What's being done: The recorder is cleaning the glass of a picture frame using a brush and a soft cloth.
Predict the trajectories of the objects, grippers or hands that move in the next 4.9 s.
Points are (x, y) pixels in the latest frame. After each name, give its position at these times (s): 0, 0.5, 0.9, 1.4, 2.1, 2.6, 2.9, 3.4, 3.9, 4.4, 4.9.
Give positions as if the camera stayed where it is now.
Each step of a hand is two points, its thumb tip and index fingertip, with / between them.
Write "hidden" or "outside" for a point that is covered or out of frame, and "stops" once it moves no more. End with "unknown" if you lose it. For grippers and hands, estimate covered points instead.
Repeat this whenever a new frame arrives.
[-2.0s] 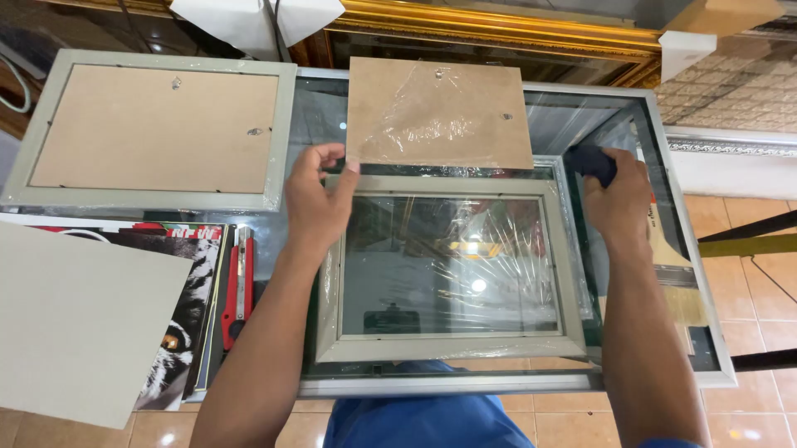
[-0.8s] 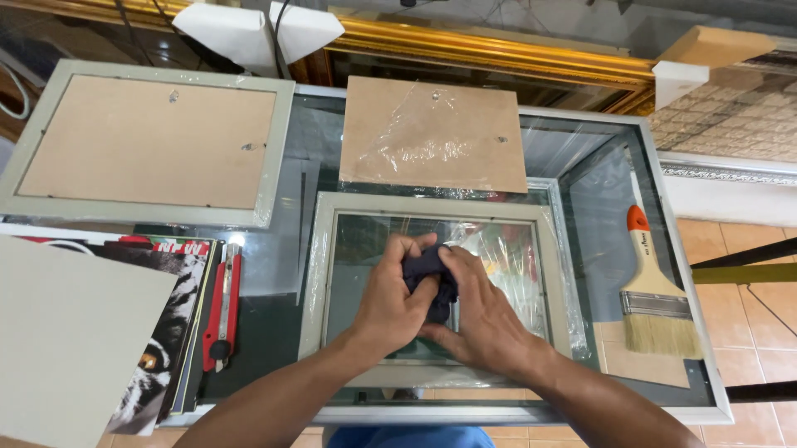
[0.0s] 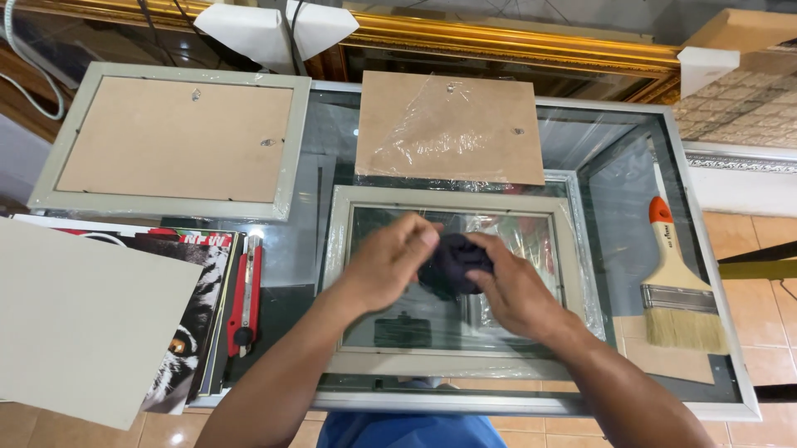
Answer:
dark navy soft cloth: (456, 264) (535, 229) (360, 216) (530, 230) (542, 230) (423, 229) (525, 233) (479, 248) (360, 260) (495, 259) (523, 285)
left hand: (434, 231)/(433, 243) (342, 183)/(345, 178) (347, 186)/(349, 182) (347, 184)/(349, 183) stops
right hand: (464, 271)/(464, 232) (534, 232)/(548, 213) (356, 238)/(369, 213) (527, 247)/(550, 231) (532, 238)/(562, 230) (418, 233)/(435, 221) (513, 239)/(541, 230) (470, 253)/(491, 239) (353, 272)/(373, 248) (483, 266)/(509, 250) (514, 295)/(538, 277)

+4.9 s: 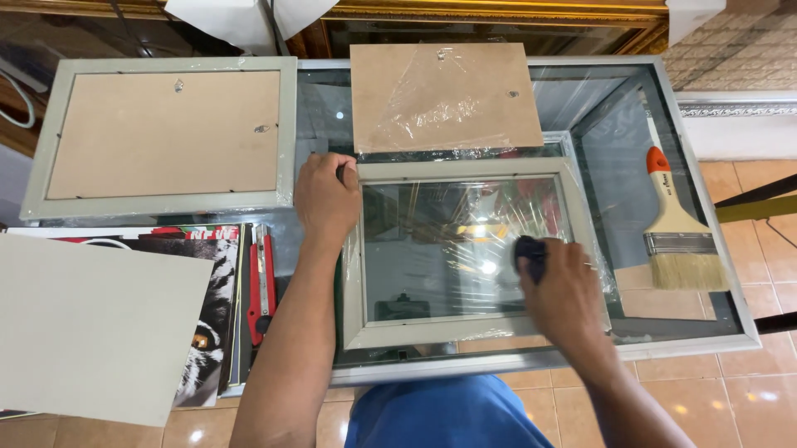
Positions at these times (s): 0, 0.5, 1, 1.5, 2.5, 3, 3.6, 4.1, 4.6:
dark navy soft cloth: (532, 256) (388, 237) (401, 316) (491, 204) (531, 199) (454, 206) (392, 230) (458, 230) (533, 240)
right hand: (523, 267)/(546, 247) (392, 238)/(385, 217) (414, 340)/(390, 309) (491, 211)/(492, 196) (519, 208)/(544, 194) (450, 218)/(458, 188) (391, 253)/(396, 206) (456, 253)/(474, 219) (526, 256)/(542, 236)

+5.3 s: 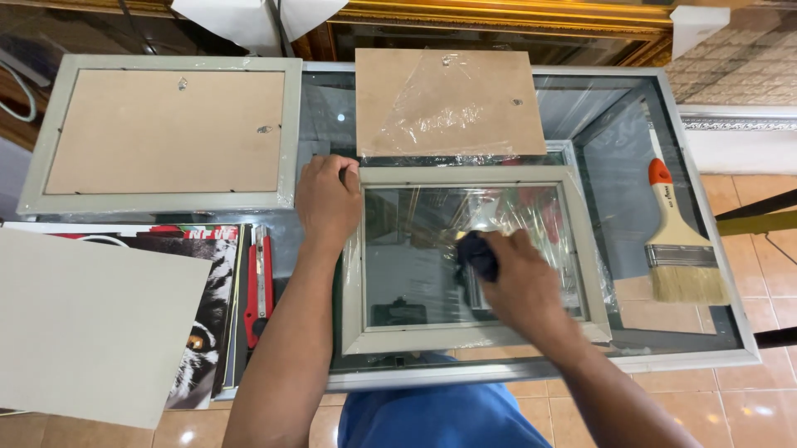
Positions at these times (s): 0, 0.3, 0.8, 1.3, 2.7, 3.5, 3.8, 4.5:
dark navy soft cloth: (477, 255) (506, 225) (392, 268) (530, 295) (556, 204) (466, 247) (460, 259) (373, 208)
left hand: (351, 172)/(355, 174) (352, 169)/(356, 173) (355, 171)/(355, 173) (352, 174)/(355, 174) (354, 169)/(356, 172) (470, 257)/(464, 228) (487, 274)/(459, 243) (384, 190)/(349, 182)
right hand: (484, 276)/(484, 238) (504, 245)/(514, 215) (419, 275)/(386, 255) (535, 316)/(512, 300) (557, 216)/(572, 201) (490, 249)/(491, 231) (465, 261)/(461, 243) (572, 178)/(573, 174)

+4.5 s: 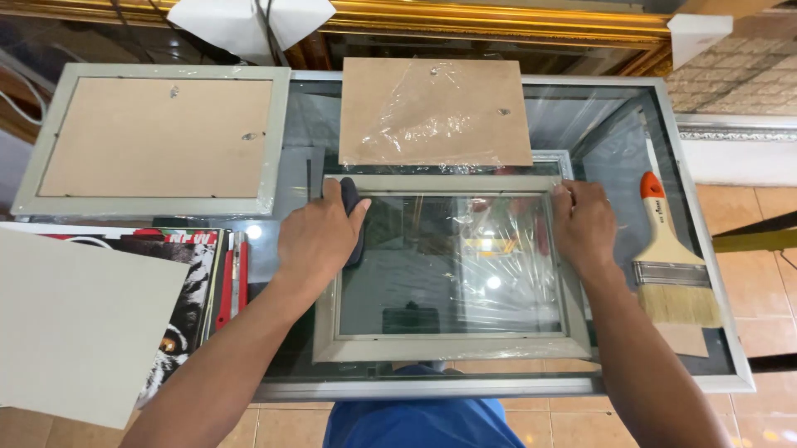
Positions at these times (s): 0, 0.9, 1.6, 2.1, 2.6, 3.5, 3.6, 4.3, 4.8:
dark navy soft cloth: (351, 219) (356, 233) (471, 235) (490, 230) (366, 273) (354, 230) (374, 227) (540, 227) (506, 252)
left hand: (362, 202)/(328, 192) (367, 218)/(336, 215) (482, 247)/(455, 239) (502, 245)/(476, 232) (382, 269)/(351, 266) (363, 216)/(334, 208) (385, 216)/(360, 210) (533, 241)/(535, 221) (517, 254)/(505, 221)
right hand: (560, 191)/(562, 187) (553, 193)/(550, 177) (554, 192)/(550, 177) (555, 193)/(552, 179) (555, 193)/(552, 179) (552, 193)/(552, 180) (559, 194)/(550, 178) (563, 198)/(551, 176) (576, 192)/(572, 166)

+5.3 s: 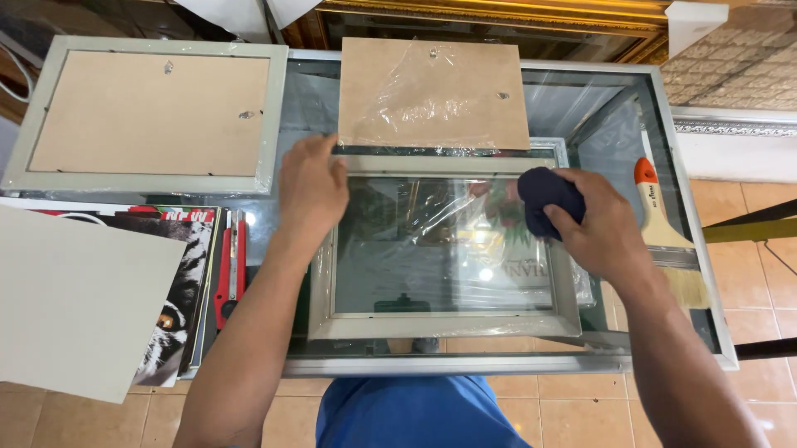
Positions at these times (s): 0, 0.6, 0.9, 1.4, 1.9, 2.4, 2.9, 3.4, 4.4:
dark navy soft cloth: (549, 202) (388, 202) (533, 212) (364, 202) (507, 239) (449, 275) (392, 266) (543, 287) (393, 219)
left hand: (338, 164)/(335, 139) (338, 168)/(339, 157) stops
right hand: (548, 212)/(555, 173) (393, 221)/(398, 195) (530, 229)/(542, 201) (370, 218)/(366, 191) (507, 259)/(503, 227) (465, 296)/(447, 270) (408, 286)/(382, 263) (557, 310)/(530, 285) (390, 238)/(398, 206)

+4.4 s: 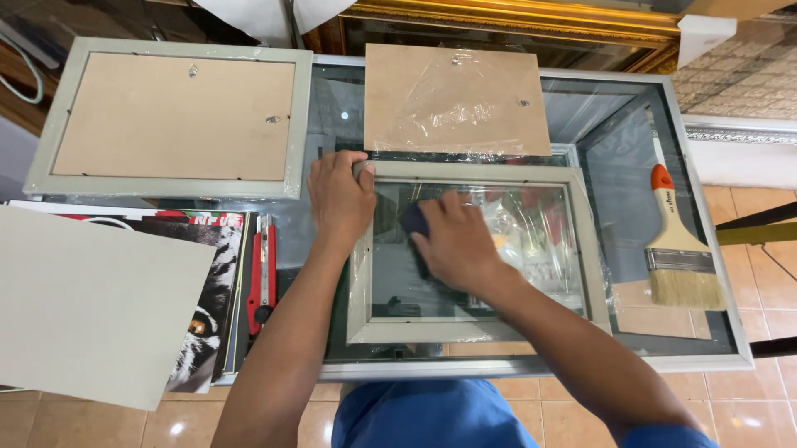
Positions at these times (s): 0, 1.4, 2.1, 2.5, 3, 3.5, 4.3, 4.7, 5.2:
dark navy soft cloth: (417, 220) (404, 240) (450, 209) (460, 223) (507, 240) (515, 268) (420, 290) (538, 282) (386, 244)
right hand: (414, 239)/(423, 207) (407, 254)/(404, 229) (450, 225)/(451, 195) (459, 233)/(459, 206) (502, 252)/(502, 223) (515, 277)/(509, 251) (430, 308)/(409, 289) (533, 289)/(536, 263) (391, 257)/(401, 229)

